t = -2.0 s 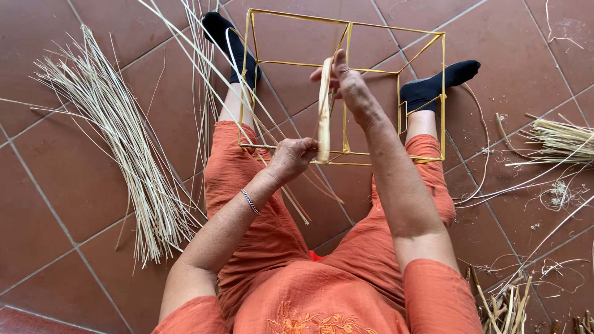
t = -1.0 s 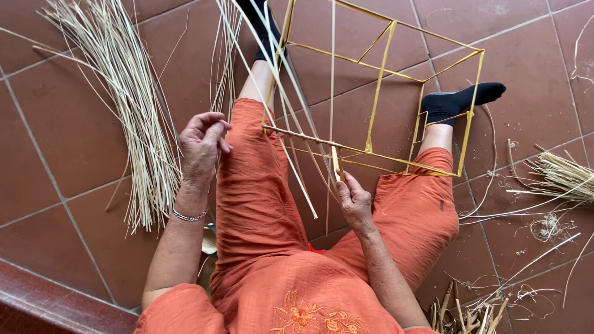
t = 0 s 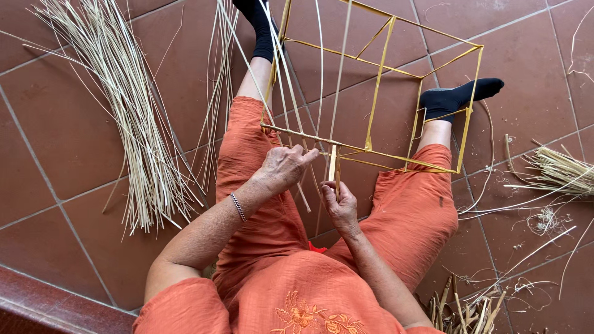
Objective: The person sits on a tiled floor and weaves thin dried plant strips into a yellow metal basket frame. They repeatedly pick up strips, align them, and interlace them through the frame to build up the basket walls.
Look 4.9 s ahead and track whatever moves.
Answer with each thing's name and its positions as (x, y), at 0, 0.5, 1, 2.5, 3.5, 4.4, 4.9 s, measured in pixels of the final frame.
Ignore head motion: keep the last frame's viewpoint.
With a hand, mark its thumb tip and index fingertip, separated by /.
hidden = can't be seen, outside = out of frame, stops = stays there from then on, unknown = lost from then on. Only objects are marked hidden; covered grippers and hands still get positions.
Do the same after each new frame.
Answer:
yellow metal basket frame: (371, 85) (368, 82) (373, 85) (371, 77) (368, 84) (377, 97) (373, 84)
wide flat tan plant strip: (333, 164) (331, 170) (334, 169) (330, 169) (336, 172) (421, 113) (372, 71)
thin pale reed with bent tip: hidden hidden hidden (222, 70) (327, 75) (344, 98) (340, 91)
left hand: (304, 160)/(313, 150) (313, 169)/(326, 154) (297, 168)/(311, 153) (217, 133)/(214, 132) (330, 94)/(328, 90) (343, 143)/(340, 131) (334, 142)/(340, 137)
right hand: (324, 188)/(322, 188) (320, 192)/(319, 192) (322, 193)/(321, 192) (334, 197)/(332, 190) (334, 199)/(335, 195) (443, 91)/(421, 100) (384, 100)/(374, 105)

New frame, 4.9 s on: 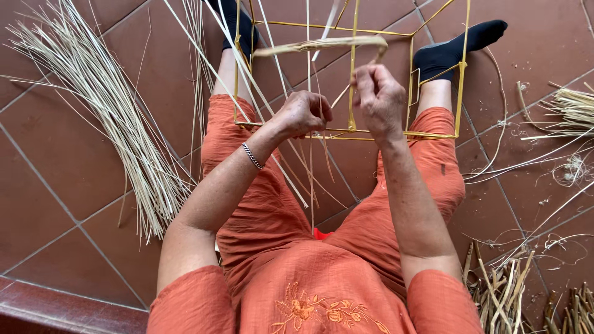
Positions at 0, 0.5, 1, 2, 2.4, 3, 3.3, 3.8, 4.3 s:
wide flat tan plant strip: (343, 42) (365, 41) (372, 16) (419, 157) (418, 195) (407, 195) (406, 196) (407, 197) (399, 194)
thin pale reed: hidden hidden hidden hidden hidden (206, 81) (207, 87) (195, 78) (114, 113)
left hand: (320, 126)/(326, 119) (323, 126)/(326, 121) (324, 120)/(327, 118) (149, 158)/(130, 140) (161, 168)/(159, 165) (211, 140)/(208, 136) (209, 142)/(205, 141) (207, 141)/(205, 137) (144, 151)/(138, 142)
right hand: (362, 72)/(354, 79) (332, 128)/(332, 127) (335, 111)/(342, 108) (360, 196)/(363, 189) (366, 203)/(366, 199) (360, 209)/(361, 206) (357, 209)/(359, 206) (359, 213)/(361, 211) (351, 208)/(354, 205)

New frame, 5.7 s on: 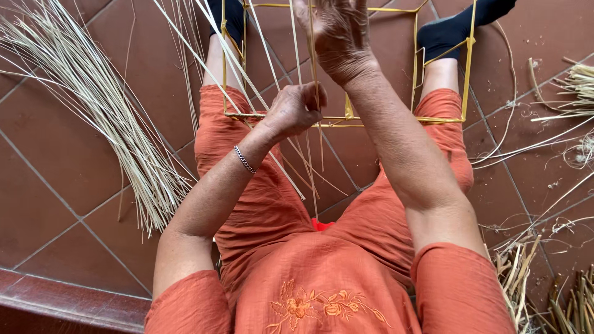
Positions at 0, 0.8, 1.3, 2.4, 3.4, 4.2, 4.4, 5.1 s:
yellow metal basket frame: (345, 46) (345, 41) (342, 43) (346, 43) (337, 42) (342, 47) (337, 48) (312, 48)
wide flat tan plant strip: hidden (329, 25) (305, 134) (374, 70) (377, 125) (322, 82) (319, 156) (334, 157)
thin pale reed: (313, 56) (338, 63) (297, 33) (341, 32) (320, 53) (349, 42) (325, 56) outside
left hand: (315, 112)/(318, 106) (318, 123)/(314, 123) (315, 114)/(315, 111) (321, 119)/(320, 113) (317, 122)/(315, 106) (311, 132)/(320, 131) (314, 125)/(319, 103) (191, 133)/(189, 135)
right hand: (324, 17)/(312, 6) (321, 141)/(321, 137) (313, 142)/(316, 140) (400, 23)/(374, 34) (397, 100)/(377, 109) (334, 137)/(333, 130) (327, 149)/(328, 146) (337, 172)/(336, 162)

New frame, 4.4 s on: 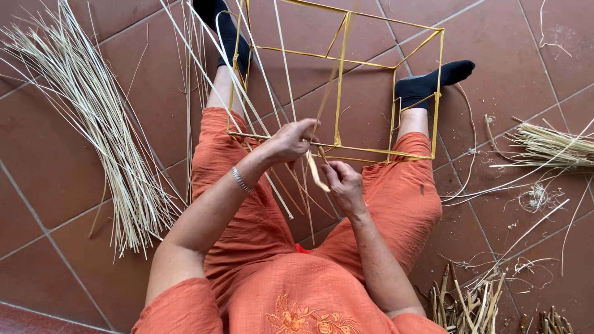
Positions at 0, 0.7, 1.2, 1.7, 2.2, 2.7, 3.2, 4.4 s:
yellow metal basket frame: (338, 79) (316, 77) (313, 78) (321, 76) (330, 87) (331, 85) (335, 97) (331, 86)
wide flat tan plant strip: (316, 172) (330, 173) (325, 171) (323, 164) (319, 168) (325, 167) (377, 137) (308, 75)
thin pale reed: (329, 83) (334, 34) (334, 34) hidden hidden hidden hidden hidden
thin pale reed: hidden (183, 98) (175, 84) (69, 103) (307, 55) (305, 77) (306, 94) (285, 83)
left hand: (314, 143)/(319, 124) (188, 147)/(186, 148) (194, 151)/(192, 150) (111, 149)/(112, 143) (316, 108)/(317, 102) (313, 129)/(311, 129) (313, 142)/(311, 137) (312, 152)/(310, 149)
right hand: (324, 166)/(325, 164) (332, 187)/(332, 178) (327, 190)/(326, 179) (329, 185)/(327, 180) (327, 189)/(326, 186) (339, 180)/(330, 181) (390, 130)/(369, 139) (304, 168)/(318, 165)

